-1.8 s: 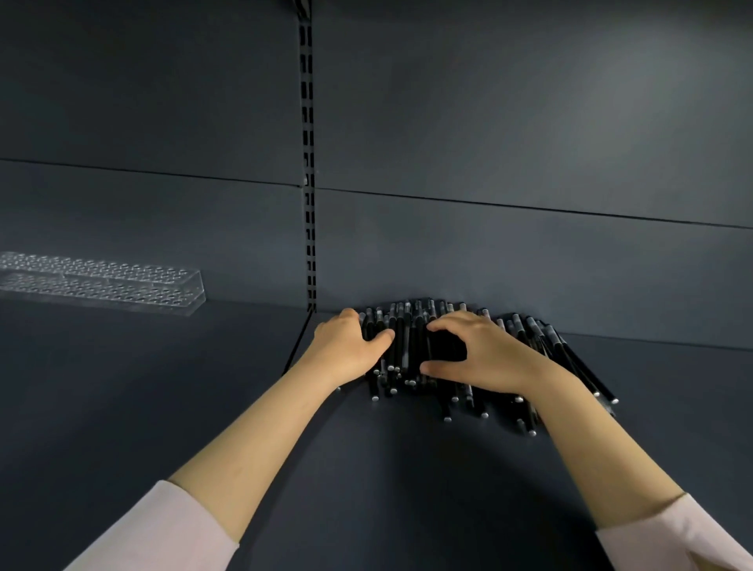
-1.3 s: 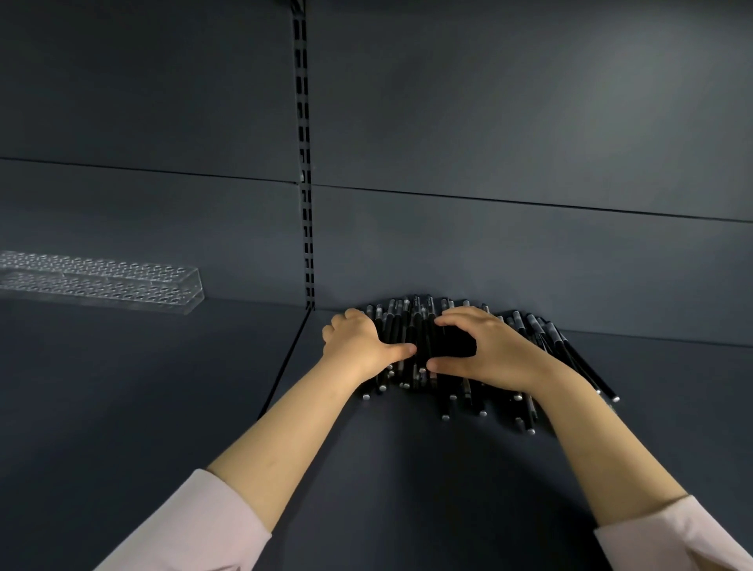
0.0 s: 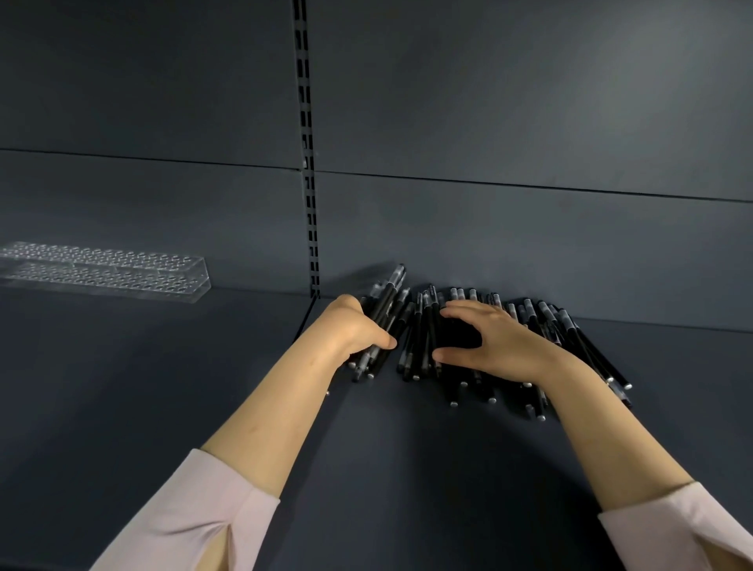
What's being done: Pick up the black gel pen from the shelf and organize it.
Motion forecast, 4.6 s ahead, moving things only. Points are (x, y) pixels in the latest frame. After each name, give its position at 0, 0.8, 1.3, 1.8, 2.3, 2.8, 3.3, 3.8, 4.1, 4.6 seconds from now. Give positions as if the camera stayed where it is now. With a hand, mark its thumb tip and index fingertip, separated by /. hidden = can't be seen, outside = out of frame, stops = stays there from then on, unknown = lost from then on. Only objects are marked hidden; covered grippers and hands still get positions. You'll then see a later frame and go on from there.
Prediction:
bunch of black gel pens: (379, 320) (341, 309) (128, 356) outside outside outside outside outside outside outside
black gel pen: hidden hidden (175, 334) outside outside outside outside outside stops
left hand: (398, 341)/(366, 315) (391, 307)/(345, 302) (156, 362)/(165, 361) outside outside outside outside outside outside outside
right hand: (432, 352)/(437, 303) (435, 302)/(431, 287) (181, 290)/(194, 302) outside outside outside outside outside outside outside

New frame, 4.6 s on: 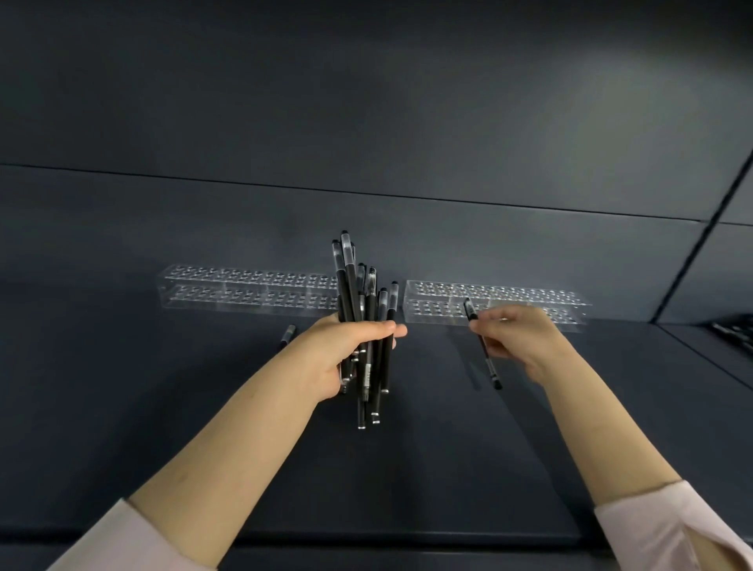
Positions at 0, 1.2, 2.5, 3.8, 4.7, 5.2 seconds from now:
bunch of black gel pens: (364, 330) (288, 333) (233, 326) (224, 330) (248, 328) (375, 327)
clear-barrel black gel pen: (482, 344) (524, 374) stops
black gel pen: hidden (338, 321) (269, 364) stops
black gel pen: hidden hidden (261, 338) (279, 362) stops
black gel pen: hidden hidden hidden (252, 341) (275, 354) (288, 360)
clear-barrel black gel pen: hidden hidden hidden hidden (269, 328) (492, 331)
left hand: (396, 328)/(401, 333) (323, 324)/(326, 329) (262, 314)/(263, 319) (254, 322)/(257, 324) (280, 320)/(288, 322) (402, 325)/(404, 330)
right hand: (469, 323)/(475, 319) (345, 292)/(348, 295) (277, 288)/(279, 291) (268, 306)/(270, 305) (287, 296)/(287, 299) (479, 301)/(478, 299)

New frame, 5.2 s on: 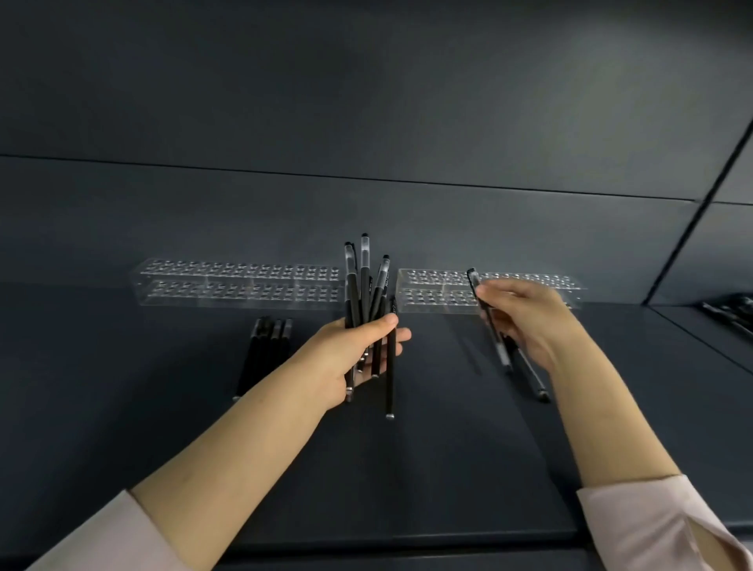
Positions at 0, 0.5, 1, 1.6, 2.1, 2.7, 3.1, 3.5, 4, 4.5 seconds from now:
bunch of black gel pens: (368, 320) (420, 329) (414, 325) (268, 307) (194, 302) (209, 319) stops
clear-barrel black gel pen: (489, 320) (535, 356) (529, 360) stops
black gel pen: (391, 359) (454, 361) (444, 361) (350, 339) (304, 359) (266, 356) stops
black gel pen: hidden hidden hidden hidden hidden (244, 323) (299, 315) (318, 346) (296, 356) (273, 354)
left hand: (397, 317)/(398, 322) (447, 336)/(447, 334) (443, 335)/(440, 332) (295, 301)/(303, 306) (221, 309)/(228, 306) (233, 329)/(248, 324) (225, 321)/(243, 320) (227, 324)/(240, 322) (228, 328)/(244, 326) (229, 317)/(247, 321)
right hand: (475, 289)/(474, 287) (518, 333)/(522, 335) (500, 309)/(501, 315) (353, 288)/(358, 288) (297, 318)/(305, 321) (274, 276)/(267, 296) (306, 285)/(299, 290) (306, 314)/(315, 313) (289, 308)/(302, 318) (306, 271)/(304, 279)

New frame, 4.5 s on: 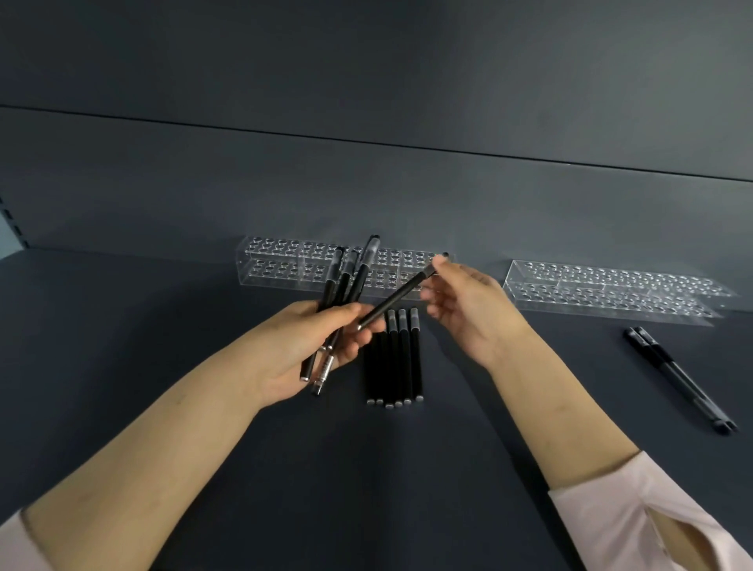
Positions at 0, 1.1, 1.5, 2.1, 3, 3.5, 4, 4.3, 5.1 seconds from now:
bunch of black gel pens: (338, 310) (323, 304) (336, 306) (451, 302) (545, 330) (478, 311) (357, 295) (320, 299) (275, 308)
black gel pen: (400, 293) (405, 353) (390, 353) stops
clear-barrel black gel pen: hidden (341, 328) (359, 328) (562, 315) (694, 378) stops
black gel pen: hidden hidden hidden hidden hidden hidden (392, 298) (376, 302) (417, 354)
black gel pen: hidden hidden hidden hidden hidden hidden hidden (350, 282) (295, 300)
black gel pen: hidden (298, 311) (308, 312) (428, 316) (520, 338) (456, 318) (334, 304) (300, 307) (260, 312)
left hand: (361, 311)/(378, 316) (344, 308)/(355, 305) (361, 310)/(368, 308) (470, 299)/(483, 309) (564, 329)/(571, 339) (501, 309)/(512, 323) (380, 303)/(394, 313) (343, 302)/(357, 312) (295, 307)/(307, 317)
right hand: (434, 261)/(432, 271) (401, 325)/(408, 315) (395, 278)/(386, 281) (547, 269)/(553, 267) (660, 325)/(673, 339) (515, 274)/(513, 264) (406, 270)/(409, 267) (393, 282)/(399, 271) (411, 333)/(412, 317)

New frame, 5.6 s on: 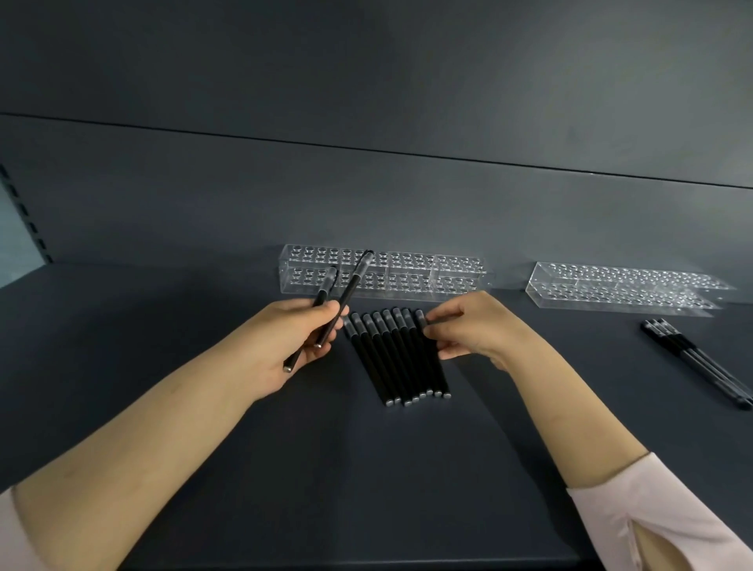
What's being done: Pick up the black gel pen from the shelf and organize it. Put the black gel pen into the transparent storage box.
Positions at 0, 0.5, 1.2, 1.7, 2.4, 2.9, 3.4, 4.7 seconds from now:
bunch of black gel pens: (327, 310) (339, 323) hidden hidden hidden hidden hidden hidden
black gel pen: (345, 298) (365, 313) (460, 340) (452, 346) (444, 349) hidden hidden hidden
black gel pen: (311, 319) (329, 328) (313, 319) (317, 336) (355, 352) hidden hidden hidden
left hand: (337, 305)/(349, 310) (361, 321)/(369, 325) (340, 299)/(354, 312) (331, 301)/(325, 331) (352, 336)/(353, 311) (587, 327)/(561, 293) outside outside
right hand: (424, 329)/(423, 320) (381, 291)/(381, 290) (442, 323)/(446, 319) (433, 327)/(444, 323) (449, 326)/(457, 315) (743, 356)/(739, 315) outside outside

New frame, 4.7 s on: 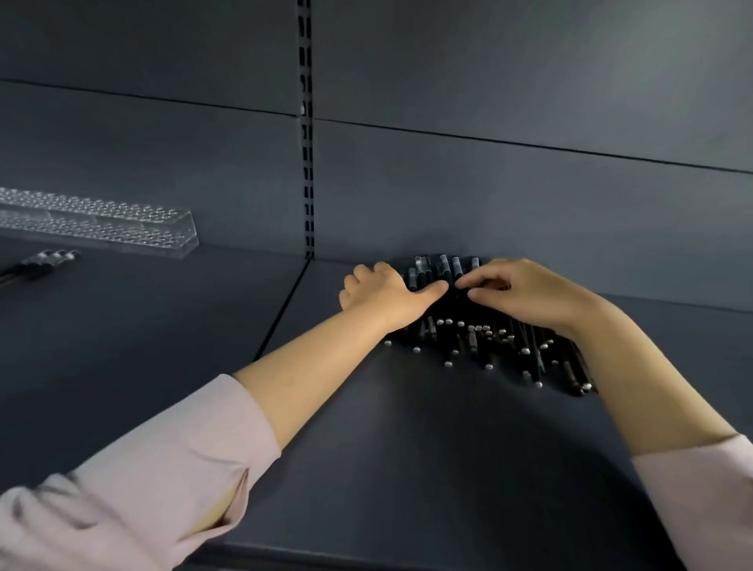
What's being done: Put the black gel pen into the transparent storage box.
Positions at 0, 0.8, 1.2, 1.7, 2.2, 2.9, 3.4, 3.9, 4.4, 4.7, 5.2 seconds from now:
bunch of black gel pens: (412, 300) (392, 293) (369, 279) (186, 277) outside outside outside outside outside outside outside
clear-barrel black gel pen: hidden hidden hidden (183, 286) outside (1, 283) outside stops
left hand: (446, 281)/(380, 267) (415, 296)/(384, 287) (395, 274)/(372, 278) (192, 274)/(209, 278) outside outside outside outside outside outside outside
right hand: (468, 292)/(452, 285) (487, 285)/(459, 286) (460, 268)/(447, 265) (218, 235)/(221, 240) (48, 247)/(56, 255) (45, 254)/(76, 250) outside outside outside outside outside

